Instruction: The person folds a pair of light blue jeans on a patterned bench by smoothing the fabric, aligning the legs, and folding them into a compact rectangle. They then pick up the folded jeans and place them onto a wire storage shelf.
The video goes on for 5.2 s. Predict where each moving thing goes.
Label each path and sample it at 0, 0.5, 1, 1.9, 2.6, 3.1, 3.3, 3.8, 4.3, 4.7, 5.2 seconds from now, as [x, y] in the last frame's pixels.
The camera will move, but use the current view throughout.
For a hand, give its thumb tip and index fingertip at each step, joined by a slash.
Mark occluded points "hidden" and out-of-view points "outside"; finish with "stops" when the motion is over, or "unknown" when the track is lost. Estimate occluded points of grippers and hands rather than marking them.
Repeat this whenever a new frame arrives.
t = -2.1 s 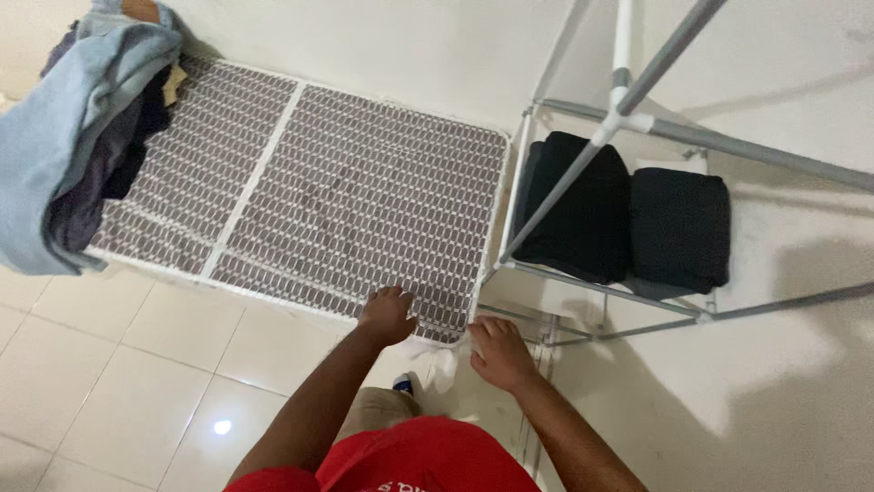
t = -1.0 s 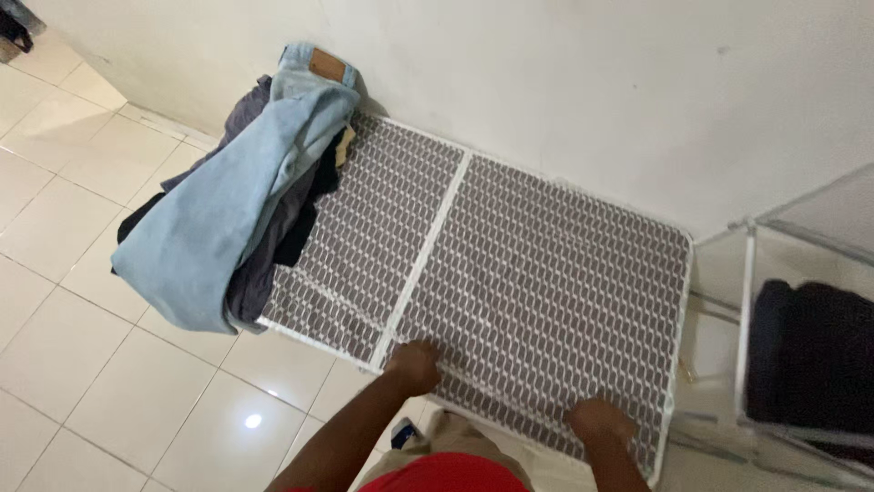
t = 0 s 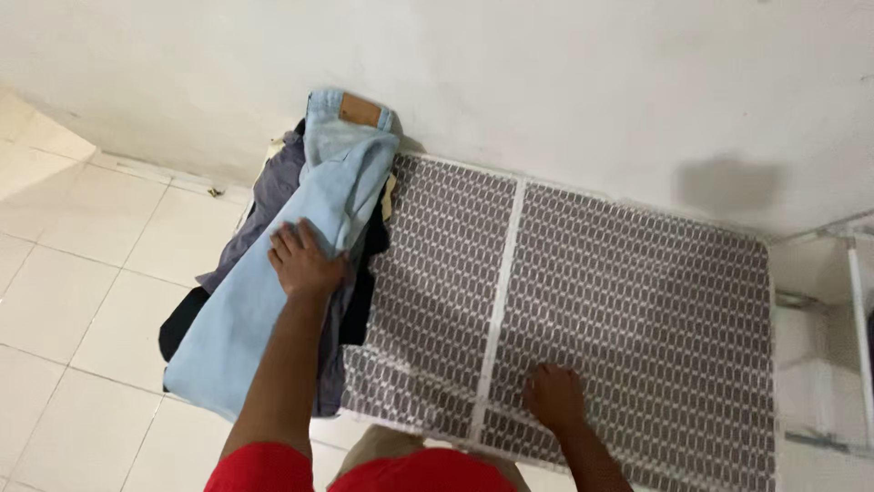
light blue jeans: [289, 246] [302, 271] [341, 318] [578, 352] [534, 338] [541, 349] [534, 352] [538, 347] [549, 346] stops
left hand: [344, 253]/[297, 217] [361, 274]/[345, 250] [363, 265]/[350, 255] [498, 276]/[489, 264] [456, 357]/[439, 339] [475, 439]/[450, 419] [468, 447]/[454, 433] [542, 459]/[537, 457] [452, 305]/[425, 279] [452, 262]/[447, 267] [457, 240]/[454, 243]
right hand: [528, 388]/[532, 370] [425, 283]/[433, 283] [436, 265]/[422, 260] [646, 317]/[622, 300] [545, 382]/[571, 361] [509, 426]/[542, 422] [505, 433]/[538, 428] [550, 411]/[544, 413] [504, 434]/[557, 414] [536, 424]/[546, 422] [545, 433]/[564, 421]

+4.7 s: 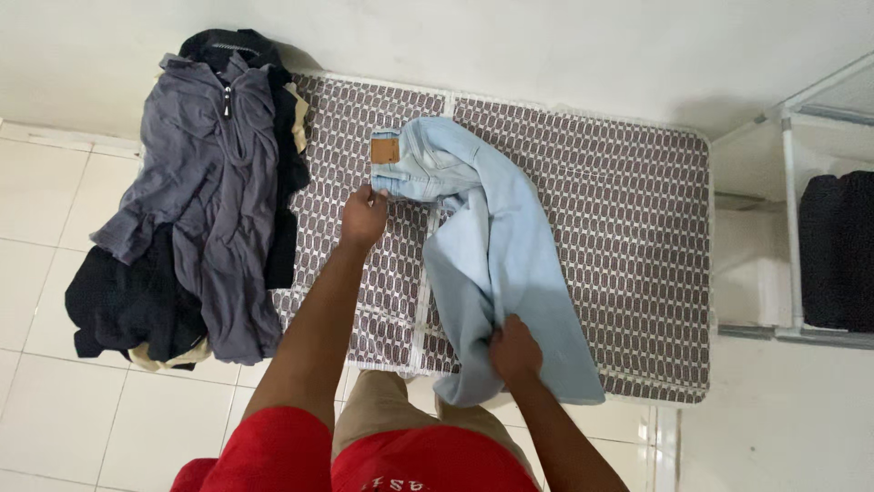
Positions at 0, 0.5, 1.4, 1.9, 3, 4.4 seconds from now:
light blue jeans: [498, 253] [499, 253] [517, 209] [505, 209] [493, 199] [484, 220]
left hand: [386, 190]/[383, 198] [385, 165]/[383, 171] [340, 225]/[315, 227] [344, 242]/[318, 251] [360, 292]/[342, 292] [431, 307]/[405, 259]
right hand: [497, 330]/[507, 327] [504, 335]/[522, 322] [624, 256]/[638, 235] [548, 242]/[550, 218] [380, 169]/[377, 155] [533, 334]/[544, 293]

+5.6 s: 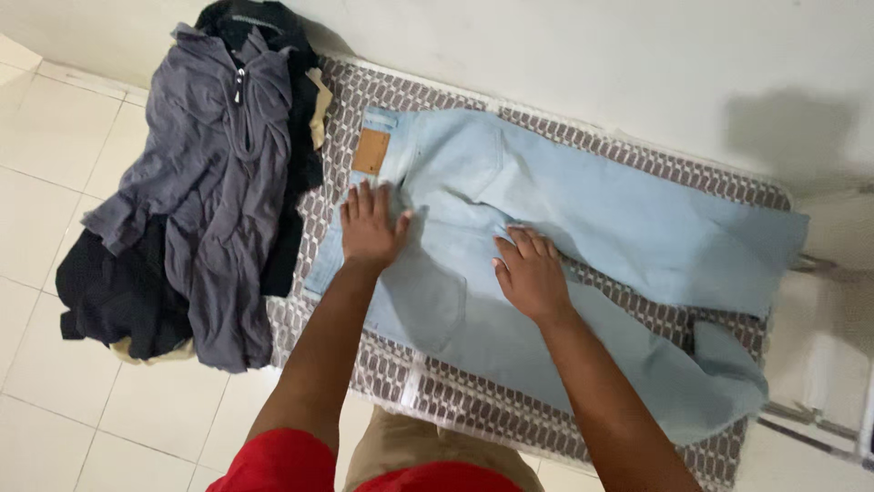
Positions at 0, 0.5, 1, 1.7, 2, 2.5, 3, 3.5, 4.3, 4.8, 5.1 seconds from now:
light blue jeans: [533, 246] [551, 243] [552, 222] [536, 228] [538, 258] [527, 268] [521, 260] [523, 265] [536, 253] [538, 242] [530, 234]
left hand: [406, 216]/[381, 183] [400, 198]/[377, 171] [406, 198]/[382, 166] [407, 210]/[387, 174] [405, 223]/[380, 186] [438, 331]/[415, 282] [383, 286]/[348, 253] [402, 241]/[374, 210] [437, 106]/[428, 98] [440, 109]/[436, 101] [486, 175]/[473, 123]
right hand: [496, 262]/[499, 240] [447, 160]/[446, 147] [432, 122]/[428, 111] [458, 183]/[484, 147] [506, 272]/[530, 237] [579, 389]/[616, 354] [608, 371]/[631, 350] [614, 245]/[616, 234] [696, 180]/[706, 172] [707, 167]/[717, 169] [621, 190]/[642, 162]

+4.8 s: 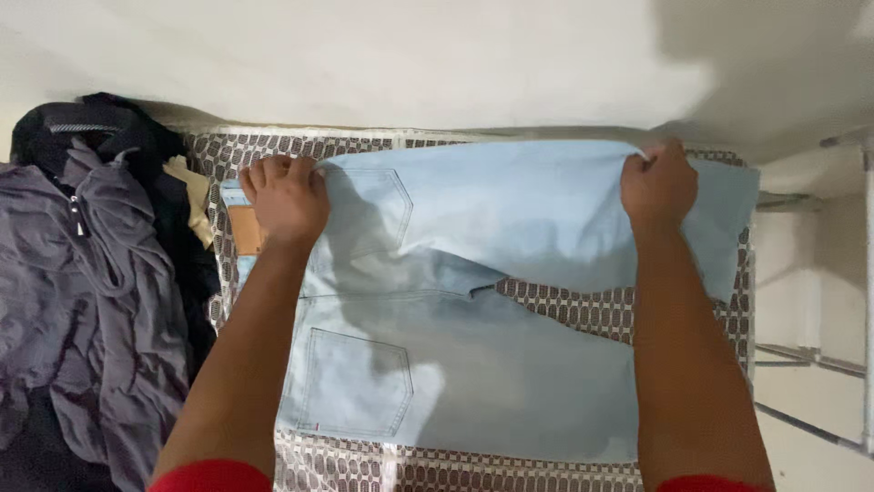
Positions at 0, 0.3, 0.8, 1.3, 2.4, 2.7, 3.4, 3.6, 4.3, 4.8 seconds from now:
light blue jeans: [478, 287] [465, 284] [457, 293] [462, 310] [465, 304] [474, 310] [456, 322] [457, 337] [470, 326] [473, 330]
left hand: [318, 175]/[311, 166] [396, 236]/[358, 187] [429, 314]/[428, 294] [410, 378]/[368, 331] [468, 415]/[441, 366] [432, 415]/[401, 370] [403, 353]/[376, 310] [407, 355]/[372, 305] [407, 348]/[406, 331] [382, 332]/[380, 315]
right hand: [637, 159]/[648, 156] [550, 211]/[565, 175] [540, 349]/[553, 318] [601, 400]/[618, 363] [595, 425]/[623, 383] [588, 416]/[619, 382] [444, 330]/[441, 314] [454, 338]/[446, 324] [626, 328]/[620, 308] [682, 345]/[679, 341]

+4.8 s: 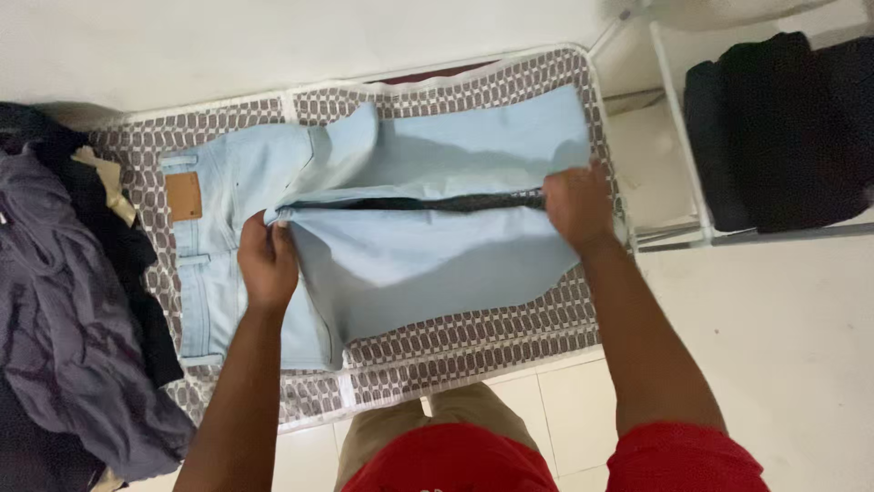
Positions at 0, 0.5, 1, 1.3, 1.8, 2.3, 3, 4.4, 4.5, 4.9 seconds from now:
left hand: [279, 223]/[276, 212] [274, 222]/[271, 210] [272, 225]/[268, 212] [263, 219]/[262, 211] [265, 225]/[263, 226] [368, 227]/[355, 190] [437, 226]/[433, 212] [452, 238]/[439, 224] [445, 236]/[436, 223] [442, 228]/[437, 216]
right hand: [555, 189]/[554, 188] [548, 221]/[552, 211] [567, 201]/[577, 192] [604, 193]/[604, 181] [560, 234]/[566, 222] [560, 237]/[562, 224] [568, 254]/[572, 244] [596, 237]/[590, 214] [586, 242]/[585, 219] [596, 229]/[584, 226]

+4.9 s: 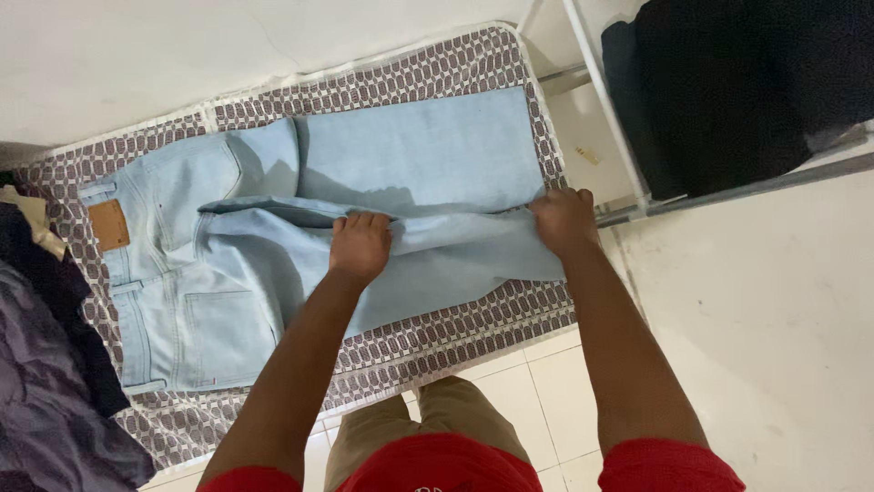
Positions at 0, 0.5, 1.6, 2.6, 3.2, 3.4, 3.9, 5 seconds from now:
light blue jeans: [314, 232] [315, 235] [308, 241] [258, 274] [265, 279] [286, 285] [292, 260] [281, 261]
left hand: [387, 233]/[383, 221] [386, 242]/[380, 233] [258, 243]/[210, 197] [118, 257]/[117, 250] [72, 299]/[16, 280] [140, 325]/[50, 270] [143, 295]/[145, 285] [238, 387]/[223, 363]
right hand: [545, 216]/[534, 214] [540, 208]/[538, 202] [534, 179]/[527, 156] [522, 147]/[522, 145] [513, 126]/[512, 104] [521, 135]/[518, 116] [513, 117]/[515, 109] [481, 240]/[477, 226]

